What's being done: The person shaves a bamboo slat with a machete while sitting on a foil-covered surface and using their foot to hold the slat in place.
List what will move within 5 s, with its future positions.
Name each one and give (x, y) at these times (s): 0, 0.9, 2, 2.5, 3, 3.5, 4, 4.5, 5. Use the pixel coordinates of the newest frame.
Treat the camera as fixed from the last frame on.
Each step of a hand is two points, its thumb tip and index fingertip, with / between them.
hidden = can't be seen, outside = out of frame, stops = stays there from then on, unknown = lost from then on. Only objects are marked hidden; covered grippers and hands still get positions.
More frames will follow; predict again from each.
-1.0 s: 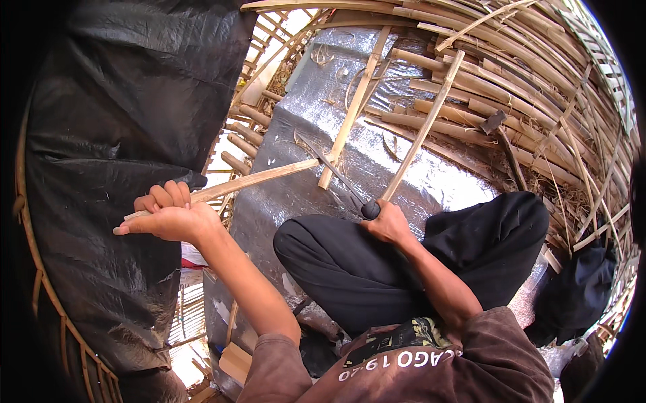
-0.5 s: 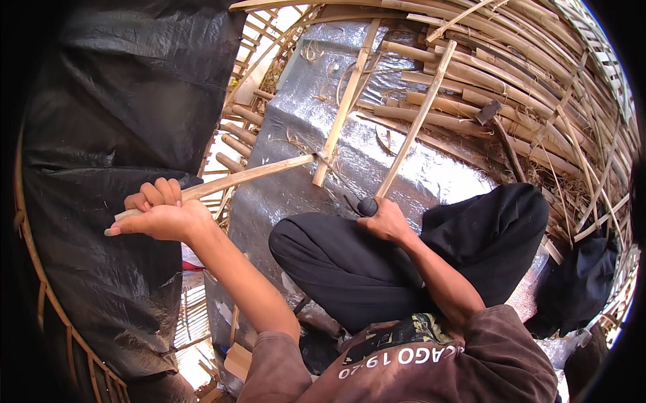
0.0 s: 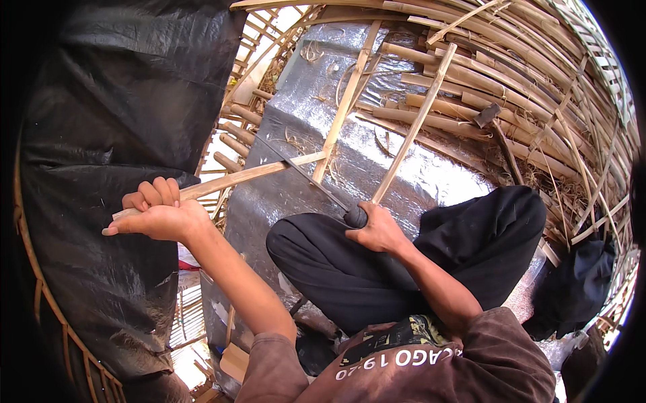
shaved bamboo slat: (221, 182) (225, 185) (227, 183) (225, 180) (217, 182) (197, 266) (215, 281) (216, 289) (222, 270)
machete with black handle: (314, 182) (316, 185) (325, 183) (339, 178) (351, 173) (386, 191) (408, 128) (408, 95) (347, 121)
left hand: (102, 231)/(145, 214) (109, 233)/(148, 220) (109, 230)/(148, 217) (107, 223)/(147, 212) (102, 226)/(144, 210) (150, 346)/(163, 311) (170, 345)/(186, 317) (177, 357)/(189, 328) (177, 382)/(186, 341)
right hand: (349, 230)/(359, 213) (353, 235)/(363, 213) (359, 230)/(367, 213) (365, 224)/(375, 209) (372, 216)/(380, 205) (435, 221)/(435, 202) (438, 166)/(443, 155) (433, 140)/(442, 130) (366, 166)/(380, 151)

